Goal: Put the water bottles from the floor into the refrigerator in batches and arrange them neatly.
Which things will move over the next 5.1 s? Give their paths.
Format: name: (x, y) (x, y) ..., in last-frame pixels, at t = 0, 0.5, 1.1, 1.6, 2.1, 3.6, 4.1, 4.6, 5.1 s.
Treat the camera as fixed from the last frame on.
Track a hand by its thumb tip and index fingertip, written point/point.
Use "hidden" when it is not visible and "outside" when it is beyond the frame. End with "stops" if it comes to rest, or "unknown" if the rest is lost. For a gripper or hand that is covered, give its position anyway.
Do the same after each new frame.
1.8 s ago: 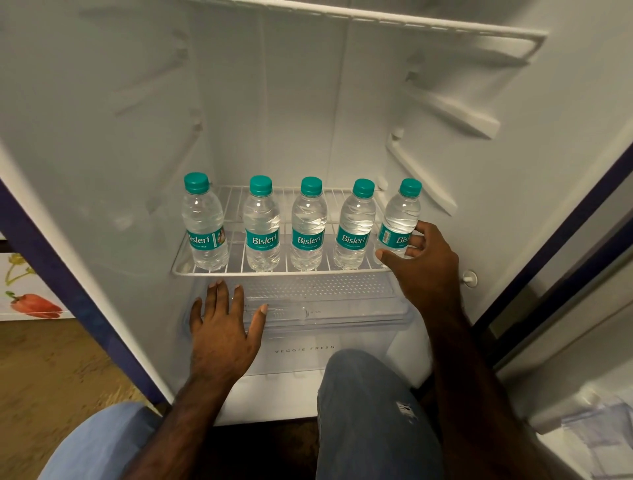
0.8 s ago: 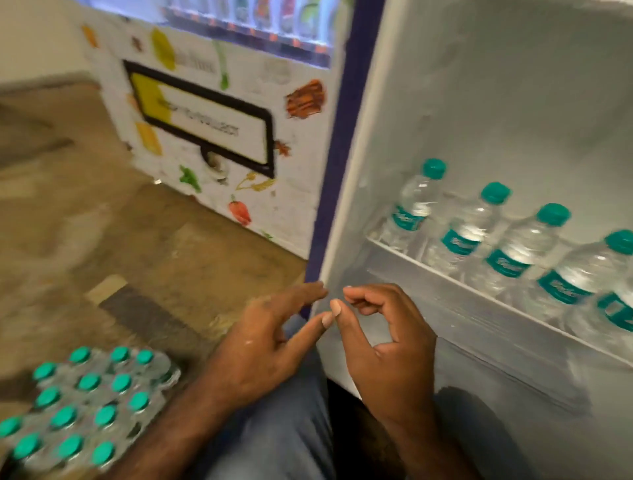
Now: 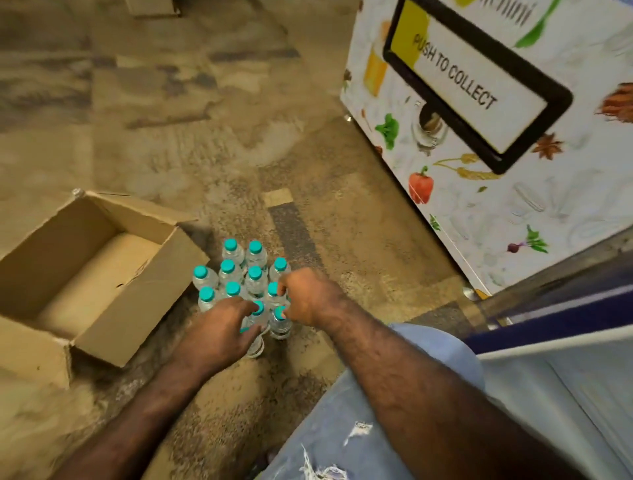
small water bottle with teal cap: (254, 345) (251, 342) (254, 346) (279, 314) (527, 354) outside outside outside outside
small water bottle with teal cap: (280, 324) (277, 326) (281, 330) (310, 288) (606, 350) outside outside outside outside
left hand: (266, 324)/(259, 306) (255, 342)/(255, 316) (262, 340)/(251, 326) (287, 304)/(273, 284) (563, 337)/(511, 272) outside outside outside outside
right hand: (288, 307)/(280, 294) (285, 318)/(273, 305) (293, 317)/(273, 308) (319, 288)/(311, 258) outside outside outside outside outside

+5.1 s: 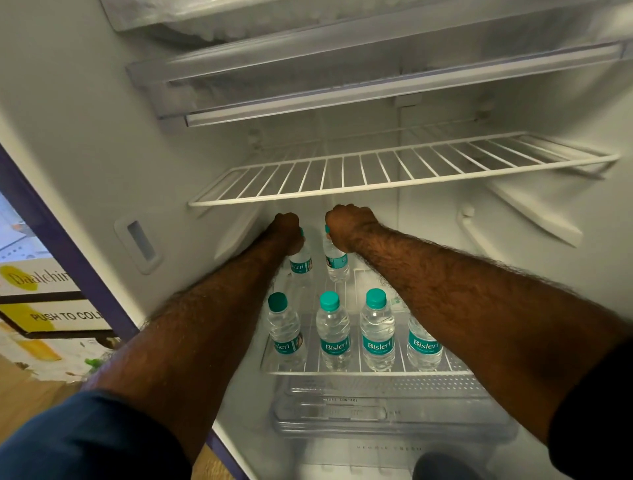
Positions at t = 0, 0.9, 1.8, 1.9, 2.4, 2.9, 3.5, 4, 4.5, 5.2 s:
left hand: (303, 238)/(293, 225) (308, 239)/(303, 226) (304, 220)/(293, 196) (298, 226)/(283, 199) (261, 365)/(257, 327) outside outside outside outside outside
right hand: (334, 241)/(337, 223) (328, 243)/(335, 223) (324, 225)/(331, 191) (321, 227)/(329, 187) (294, 327)/(287, 310) outside outside outside outside outside

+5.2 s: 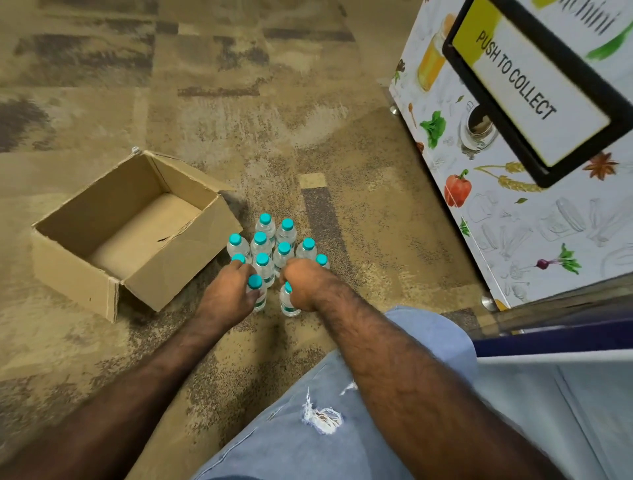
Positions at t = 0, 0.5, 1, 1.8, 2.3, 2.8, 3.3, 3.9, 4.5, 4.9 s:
small water bottle with teal cap: (256, 293) (309, 258) hidden hidden hidden outside outside outside outside outside
small water bottle with teal cap: (289, 299) (341, 284) outside hidden hidden outside outside outside outside outside
left hand: (263, 288)/(255, 271) (315, 249)/(306, 222) outside unknown
right hand: (298, 291)/(288, 281) (355, 274)/(356, 247) outside unknown

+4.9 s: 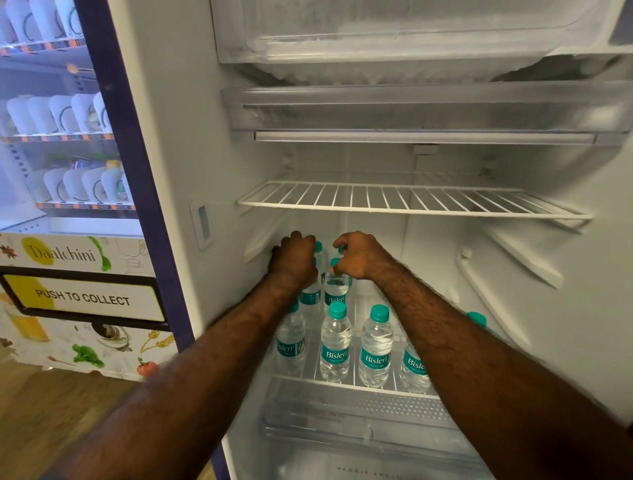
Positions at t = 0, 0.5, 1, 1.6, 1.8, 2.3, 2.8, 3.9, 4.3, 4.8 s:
left hand: (312, 266)/(311, 240) (294, 295)/(292, 259) (185, 445)/(173, 402) outside outside outside outside outside outside outside
right hand: (330, 271)/(335, 245) (308, 268)/(314, 245) (216, 401)/(230, 384) outside outside outside outside outside outside (60, 474)/(72, 442)

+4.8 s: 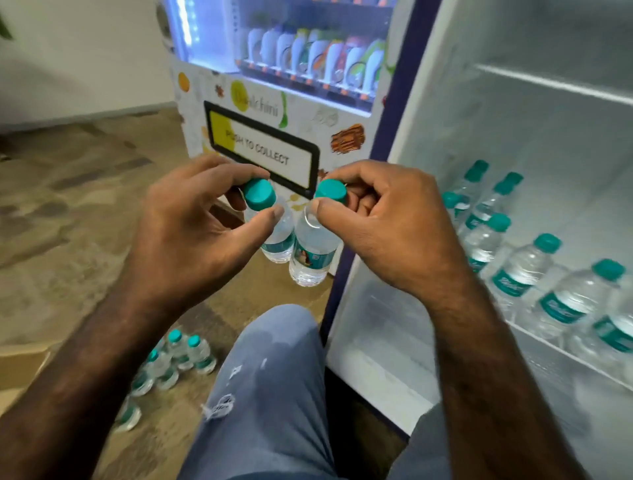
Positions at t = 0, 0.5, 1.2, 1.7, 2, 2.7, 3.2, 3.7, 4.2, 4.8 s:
small water bottle with teal cap: (271, 223) (562, 126) (525, 156) (484, 185) (473, 198) (461, 209) stops
small water bottle with teal cap: (316, 236) (571, 153) (542, 177) (498, 202) (482, 216) (482, 217) (481, 217) (484, 217) (481, 220) (476, 219)
left hand: (275, 208)/(263, 174) (505, 135)/(495, 89) (521, 150)/(518, 128) (489, 169)/(487, 155) (471, 188)/(471, 171) (465, 195)/(461, 178) (468, 193)/(463, 177) (475, 193)/(470, 174) stops
right hand: (321, 204)/(325, 191) (630, 117)/outside (560, 147)/(571, 140) (504, 182)/(514, 177) (490, 199)/(500, 194) (488, 200)/(500, 200) (489, 197)/(500, 201) (492, 196)/(504, 199) (491, 204)/(500, 194) (486, 201)/(496, 190)

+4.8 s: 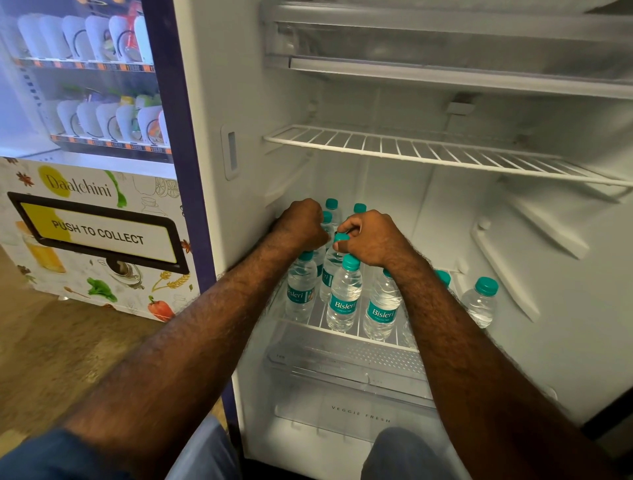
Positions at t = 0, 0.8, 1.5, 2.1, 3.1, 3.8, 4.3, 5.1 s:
small water bottle with teal cap: (319, 257) (313, 240) (313, 240) (313, 240) (313, 240) (313, 240) (313, 240) hidden
small water bottle with teal cap: hidden hidden outside outside outside outside outside (325, 245)
small water bottle with teal cap: hidden hidden hidden outside outside outside (82, 440) (373, 252)
left hand: (329, 237)/(319, 218) (293, 303)/(280, 259) (48, 445)/(23, 417) outside outside outside (43, 413)/(12, 391) (344, 249)/(325, 204)
right hand: (335, 243)/(341, 230) (308, 269)/(311, 250) (86, 433)/(81, 407) outside outside outside (107, 394)/(117, 361) (394, 242)/(408, 221)

